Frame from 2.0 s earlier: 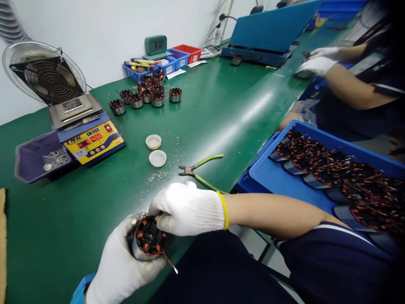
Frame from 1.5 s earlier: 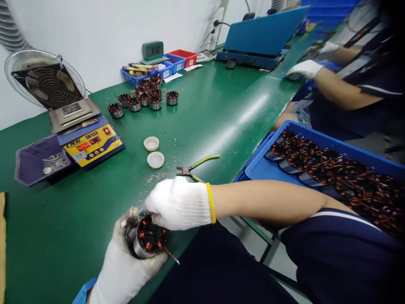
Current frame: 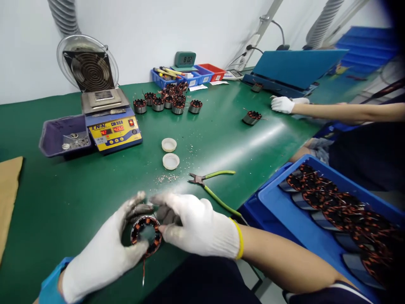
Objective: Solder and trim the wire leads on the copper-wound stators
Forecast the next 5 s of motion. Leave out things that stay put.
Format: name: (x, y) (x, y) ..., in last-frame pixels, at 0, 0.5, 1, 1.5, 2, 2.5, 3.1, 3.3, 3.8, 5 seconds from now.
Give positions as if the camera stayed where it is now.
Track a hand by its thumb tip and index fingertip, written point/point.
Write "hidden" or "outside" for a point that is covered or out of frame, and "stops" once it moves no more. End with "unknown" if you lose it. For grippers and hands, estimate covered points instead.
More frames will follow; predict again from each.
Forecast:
copper-wound stator: (146, 235) (144, 242) (141, 247) (143, 246) (145, 243) (150, 246) (155, 249) (155, 252) (159, 251) (160, 248)
left hand: (148, 229)/(142, 195) (141, 229)/(146, 215) (135, 233)/(134, 237) (137, 236)/(137, 235) (140, 232)/(141, 234) (149, 230)/(149, 235) (151, 231)/(152, 235) (152, 233)/(153, 245) (154, 233)/(151, 247) (148, 238)/(149, 221)
right hand: (163, 228)/(149, 201) (153, 227)/(140, 210) (155, 225)/(142, 217) (151, 223)/(148, 220) (153, 224)/(147, 218) (170, 238)/(159, 229) (171, 232)/(171, 230) (169, 239)/(167, 243) (172, 228)/(170, 230) (179, 260)/(171, 233)

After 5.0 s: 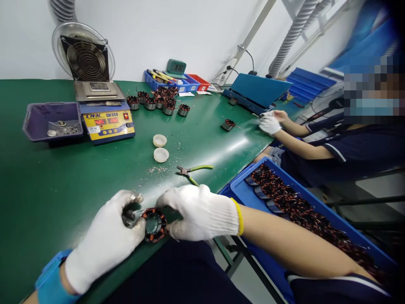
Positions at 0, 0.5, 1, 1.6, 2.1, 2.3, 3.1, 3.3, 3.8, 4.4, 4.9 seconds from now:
left hand: (143, 217)/(144, 203) (145, 213)/(143, 222) (139, 212)/(138, 222) (141, 212)/(139, 221) (144, 209)/(142, 220) (146, 210)/(145, 216) (141, 216)/(140, 224) (142, 214)/(140, 224) (142, 215)/(140, 222) (144, 212)/(141, 221) (140, 215)/(142, 225)
right hand: (170, 232)/(163, 213) (169, 262)/(155, 215) (168, 264)/(157, 213) (161, 256)/(154, 208) (161, 253)/(154, 210) (162, 250)/(152, 208) (163, 257)/(154, 210) (161, 257)/(152, 210) (161, 258)/(151, 213) (159, 254)/(151, 214) (155, 247)/(157, 215)

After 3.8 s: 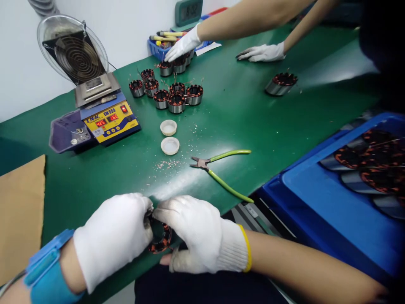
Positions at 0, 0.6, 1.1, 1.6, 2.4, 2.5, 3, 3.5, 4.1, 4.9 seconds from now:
copper-wound stator: (159, 235) (160, 236) (157, 238) (155, 233) (157, 239) (156, 240) stops
left hand: (142, 221)/(141, 227) (145, 217)/(144, 225) (141, 220)/(144, 230) (147, 219)/(146, 220) (139, 225)/(140, 234) (137, 225)/(139, 235) (135, 226)/(139, 238) (136, 228)/(139, 233) (137, 228)/(141, 236) (137, 231)/(139, 233)
right hand: (163, 268)/(154, 217) (161, 264)/(155, 218) (160, 252)/(161, 219) (163, 264)/(155, 215) (164, 276)/(150, 221) (164, 278)/(150, 221) (159, 261)/(152, 220) (163, 274)/(151, 221) (161, 267)/(147, 219) (165, 269)/(147, 220)

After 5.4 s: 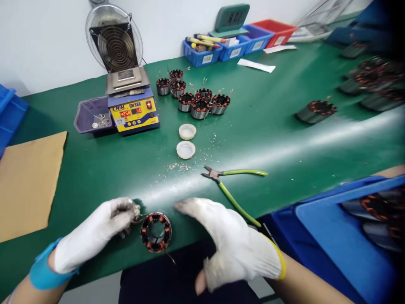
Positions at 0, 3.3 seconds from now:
copper-wound stator: (219, 104) (148, 200)
left hand: (140, 210)/(139, 216) (121, 190)/(137, 181)
right hand: (191, 292)/(177, 204) (155, 234)/(148, 188)

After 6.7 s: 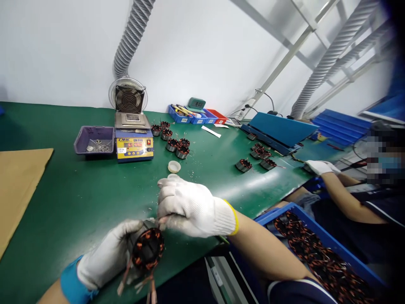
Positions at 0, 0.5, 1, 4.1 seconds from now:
copper-wound stator: (147, 247) (141, 229) (143, 238) (140, 232)
left hand: (144, 222)/(149, 225) (127, 197)/(144, 220) unknown
right hand: (159, 220)/(161, 222) (151, 222)/(151, 221) (149, 221)/(151, 221) (139, 218)/(142, 216)

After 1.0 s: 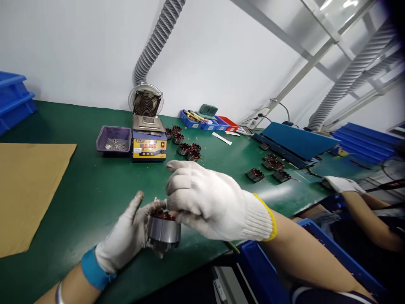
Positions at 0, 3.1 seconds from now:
right hand: (171, 214)/(171, 215) (161, 210)/(163, 209)

